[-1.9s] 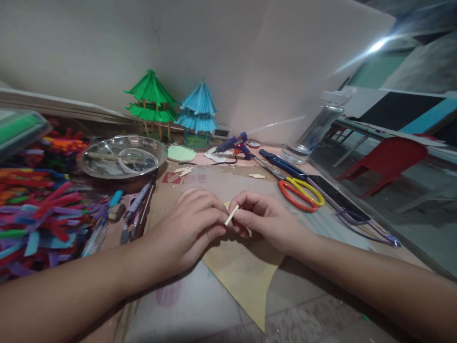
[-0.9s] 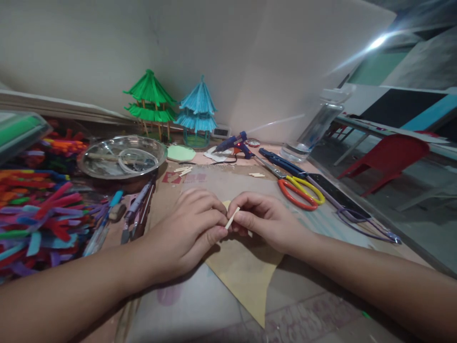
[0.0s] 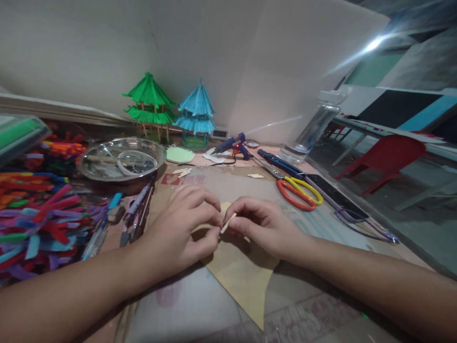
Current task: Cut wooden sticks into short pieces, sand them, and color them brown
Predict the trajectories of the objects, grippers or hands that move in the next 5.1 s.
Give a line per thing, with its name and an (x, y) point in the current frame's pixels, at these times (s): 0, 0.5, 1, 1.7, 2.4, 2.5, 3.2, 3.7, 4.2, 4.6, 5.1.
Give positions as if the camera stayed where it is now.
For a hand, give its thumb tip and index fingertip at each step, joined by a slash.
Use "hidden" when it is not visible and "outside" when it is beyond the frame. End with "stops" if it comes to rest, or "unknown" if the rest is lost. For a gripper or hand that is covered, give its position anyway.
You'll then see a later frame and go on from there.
yellow sandpaper sheet: (243, 269) (244, 258) (248, 262) (248, 262) (249, 261) (248, 264) (248, 264) (248, 264) (250, 262) (253, 252) (219, 217)
short wooden stick piece: (228, 224) (234, 203) (225, 205) (228, 204) (236, 194) (236, 199) (229, 211) (237, 196) (235, 207) (239, 194) (253, 187)
left hand: (215, 223)/(218, 232) (219, 231)/(223, 228) (223, 241)/(228, 234) (221, 242)/(228, 234) (222, 237)/(227, 227) (220, 224)/(224, 225) (221, 220)/(223, 227) (212, 234)/(223, 224) (218, 246)/(216, 234) (223, 240)/(222, 240) (197, 209)/(189, 209)
right hand: (226, 222)/(227, 228) (238, 198)/(236, 204) (227, 210)/(225, 216) (229, 209)/(228, 215) (231, 193)/(233, 200) (234, 196)/(234, 203) (222, 212)/(229, 216) (237, 195)/(237, 200) (232, 207)/(234, 214) (235, 189)/(239, 195) (246, 184)/(242, 192)

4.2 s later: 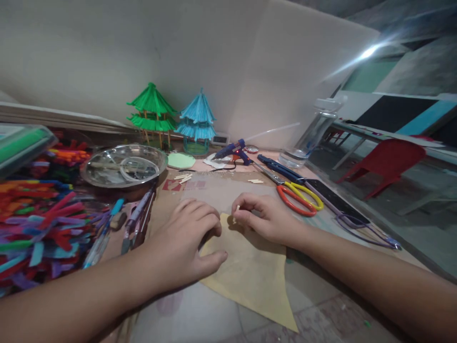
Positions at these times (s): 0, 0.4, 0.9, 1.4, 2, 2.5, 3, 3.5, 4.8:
yellow sandpaper sheet: (251, 269) (254, 259) (220, 223) (216, 224) (230, 237) (244, 250) (249, 265) stops
short wooden stick piece: (236, 212) (240, 200) (253, 192) (282, 221) (308, 316) (264, 192) (235, 204) (218, 219) (214, 224)
left hand: (220, 252)/(217, 240) (224, 246)/(223, 246) (199, 215)/(190, 215) (194, 212)/(188, 216) unknown
right hand: (233, 213)/(235, 220) (235, 195)/(240, 200) (247, 190)/(242, 198) (276, 217)/(281, 229) (284, 272)/(281, 289) (257, 185)/(262, 194) (231, 198)/(236, 204) (216, 220)/(218, 227) (214, 221)/(217, 229)

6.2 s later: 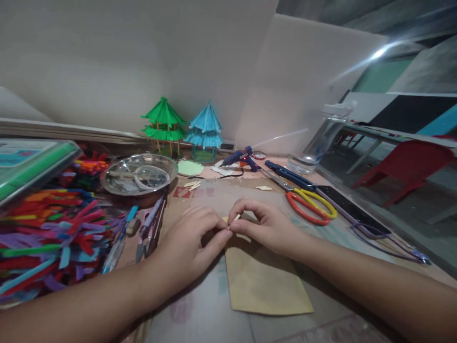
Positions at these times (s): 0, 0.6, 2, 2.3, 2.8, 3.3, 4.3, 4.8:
short wooden stick piece: (234, 220) (215, 208) hidden hidden hidden hidden hidden hidden
short wooden stick piece: hidden hidden (263, 189) (263, 187) (242, 212) (241, 207) (236, 222) (233, 223)
left hand: (228, 229)/(224, 242) (231, 260)/(234, 248) (229, 255)/(236, 245) (228, 254)/(237, 244) (227, 252)/(230, 250) (230, 251)/(236, 243) (225, 227)/(229, 237) (222, 228)/(222, 237)
right hand: (226, 224)/(232, 228) (220, 205)/(217, 208) (268, 189)/(267, 192) (262, 183)/(263, 186) (245, 213)/(243, 214) (241, 208)/(242, 209) (226, 221)/(235, 223) (224, 223)/(233, 226)

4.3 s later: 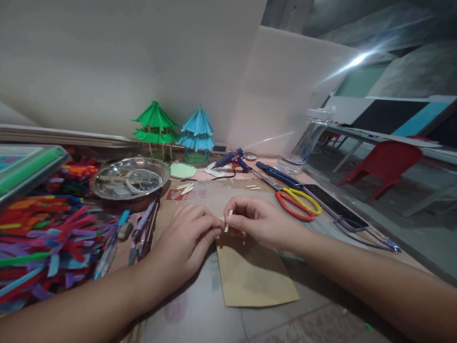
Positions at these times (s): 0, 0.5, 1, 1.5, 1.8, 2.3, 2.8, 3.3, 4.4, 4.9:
yellow sandpaper sheet: (253, 270) (253, 270) (253, 270) (248, 259) (249, 263) (252, 265) (248, 261) (251, 273) (248, 268) (249, 258)
short wooden stick piece: (228, 222) (225, 223) (234, 199) (225, 224) (222, 230) (223, 232) (217, 218) (222, 242) (221, 238) (219, 217)
left hand: (217, 228)/(222, 237) (214, 228)/(215, 238) (232, 285)/(225, 296) (225, 254)/(222, 255) (218, 260)/(215, 269) (219, 259)/(212, 270) (221, 259)/(214, 269) stops
right hand: (218, 222)/(227, 224) (216, 224)/(225, 227) (223, 205)/(233, 207) (223, 228)/(222, 234) (222, 236)/(221, 240) (220, 231)/(221, 238) (222, 224)/(224, 232) (221, 236)/(221, 242) (221, 233)/(222, 239) (220, 223)/(222, 229)

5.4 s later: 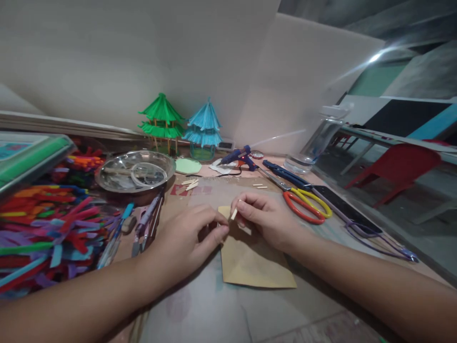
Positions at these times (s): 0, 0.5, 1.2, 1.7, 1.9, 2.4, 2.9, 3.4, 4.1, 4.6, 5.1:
yellow sandpaper sheet: (253, 257) (253, 257) (253, 257) (253, 257) (253, 257) (252, 269) (254, 276) (251, 259) (252, 259) (249, 272) (252, 265)
left hand: (224, 228)/(225, 234) (229, 236)/(222, 238) (227, 231)/(224, 228) (222, 220)/(214, 238) (224, 240)/(222, 225) (224, 251)/(221, 237) stops
right hand: (234, 203)/(236, 217) (229, 213)/(232, 222) (230, 208)/(233, 218) (229, 212)/(231, 216) (235, 200)/(237, 208) (224, 239)/(225, 248) (223, 239)/(224, 247) (222, 225)/(221, 230) (222, 224)/(223, 229) (224, 239)/(225, 246) (221, 231)/(222, 237)

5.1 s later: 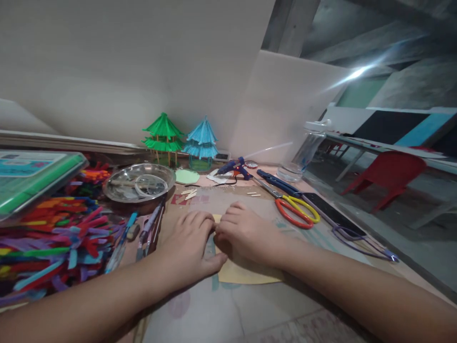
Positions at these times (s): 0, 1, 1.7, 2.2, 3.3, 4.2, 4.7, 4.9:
yellow sandpaper sheet: (246, 267) (248, 254) stops
short wooden stick piece: hidden (228, 224) (225, 230) (221, 221) (200, 203) (192, 204) (189, 197) (189, 198)
left hand: (220, 254)/(216, 241) (220, 228)/(223, 235) (224, 234)/(222, 239) (213, 221)/(219, 229) (219, 253)/(223, 246) stops
right hand: (219, 237)/(220, 242) (226, 217)/(227, 224) (225, 221)/(228, 233) (226, 218)/(222, 223) (246, 190)/(244, 193) (200, 200)/(196, 204) (196, 198)/(194, 200) (214, 191)/(208, 192)

